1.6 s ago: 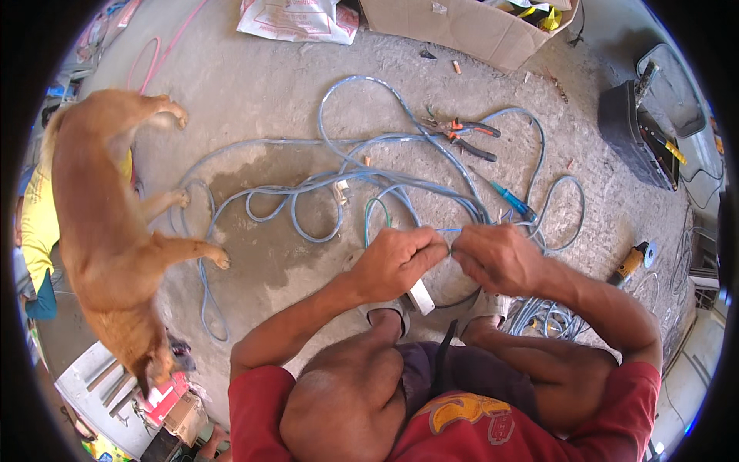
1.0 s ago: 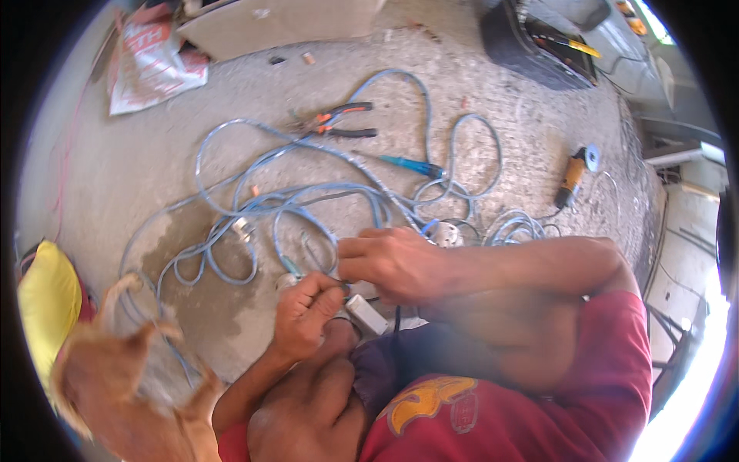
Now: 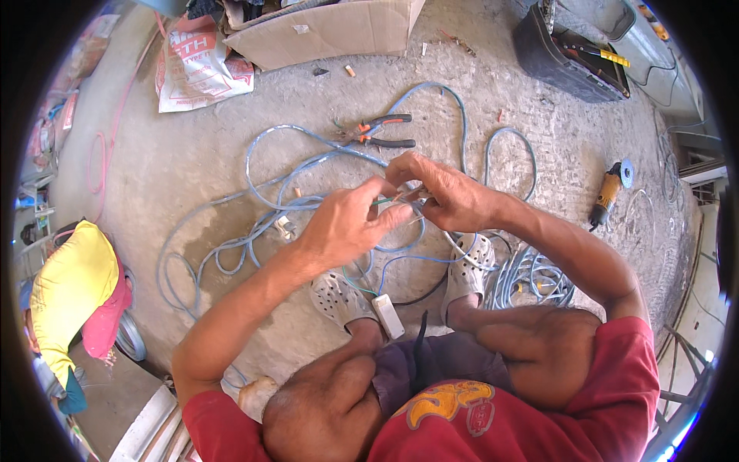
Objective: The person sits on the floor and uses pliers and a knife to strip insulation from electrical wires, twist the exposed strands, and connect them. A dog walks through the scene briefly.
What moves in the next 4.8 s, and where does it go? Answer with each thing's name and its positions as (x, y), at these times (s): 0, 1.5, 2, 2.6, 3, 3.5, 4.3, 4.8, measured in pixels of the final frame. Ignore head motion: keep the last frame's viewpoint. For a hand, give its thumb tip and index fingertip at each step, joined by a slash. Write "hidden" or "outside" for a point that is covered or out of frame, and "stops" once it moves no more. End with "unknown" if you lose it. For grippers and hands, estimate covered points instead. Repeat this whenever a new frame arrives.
blue screwdriver with black tape wound on its handle: hidden (311, 224) (348, 232) (344, 224) (353, 231) (344, 219) (382, 225) (304, 214)
green wire attached to a white adapter box: (369, 248) (350, 200) (294, 204) (301, 221) (300, 220) (303, 220) (299, 220) (290, 184)
white electrical cable: (461, 251) (438, 221) (412, 256) (422, 263) (421, 264) (426, 265) (394, 275) (361, 266)
left hand: (395, 205)/(382, 204) (312, 207)/(329, 178) (299, 220)/(315, 190) (324, 233)/(318, 198) (307, 229)/(315, 193) (336, 224)/(326, 194) (341, 213)/(341, 206) (237, 214)/(238, 206)
right hand: (424, 205)/(394, 185) (412, 160)/(411, 159) (325, 210)/(336, 193) (338, 217)/(337, 205) (335, 215)/(336, 202) (342, 207)/(343, 196) (342, 192)/(348, 177) (325, 166)/(307, 161)

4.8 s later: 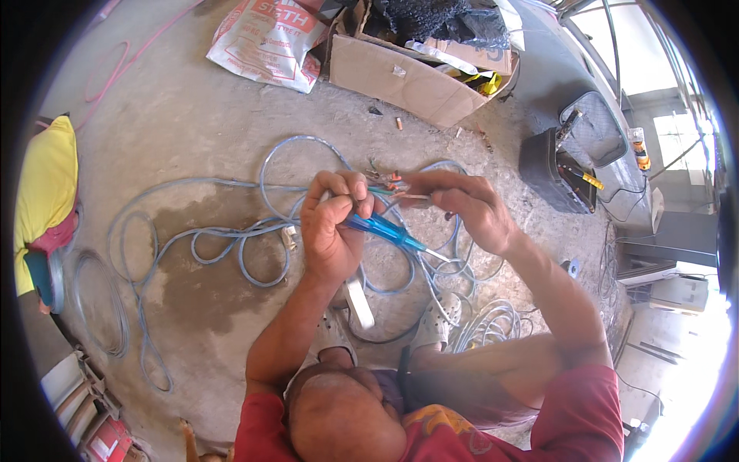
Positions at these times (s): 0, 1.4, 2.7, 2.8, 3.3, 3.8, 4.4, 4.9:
blue screwdriver with black tape wound on its handle: (389, 231) (399, 256) (393, 258) (391, 254) (415, 253) (411, 239) (403, 226) (394, 222)
green wire attached to a white adapter box: (390, 201) (354, 181) (352, 177) (356, 178) (363, 175) (343, 179) (332, 182) (340, 177)
left hand: (349, 203)/(346, 196) (388, 276)/(401, 272) (395, 279)/(406, 272) (391, 275)/(404, 271) (412, 260)/(414, 247) (399, 218)/(400, 195) (417, 236)/(402, 201) (413, 224)/(405, 202)
right hand: (440, 203)/(409, 190) (429, 216)/(423, 210) (429, 214)/(422, 214) (429, 214)/(424, 214) (442, 204)/(436, 199) (417, 219)/(413, 203) (418, 217)/(412, 207) (414, 207)/(409, 204)

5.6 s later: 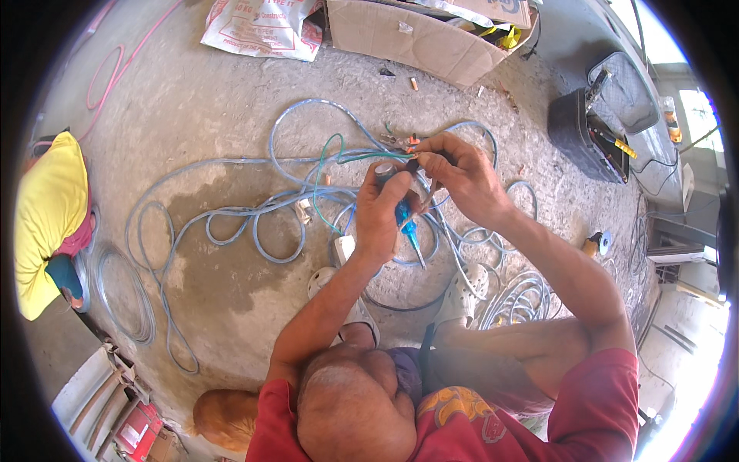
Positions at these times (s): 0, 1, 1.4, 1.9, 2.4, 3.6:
blue screwdriver with black tape wound on its handle: (405, 221) (381, 193) (349, 241) (393, 283) (392, 283) (362, 251)
green wire attached to a white adapter box: (341, 140) (322, 127) (351, 131) (390, 128) stops
white electrical cable: (453, 252) (439, 239) (446, 233) (490, 203) stops
left hand: (397, 176)/(401, 166) (336, 161)/(338, 154) (365, 203)/(356, 191) (418, 296)/(408, 277) (424, 306)/(409, 279) (379, 223)/(380, 210)
right hand: (422, 158)/(418, 154) (399, 99)/(387, 103) (463, 124)/(438, 92) (436, 290)/(416, 264) (449, 310)/(452, 300) (535, 242)/(528, 241)

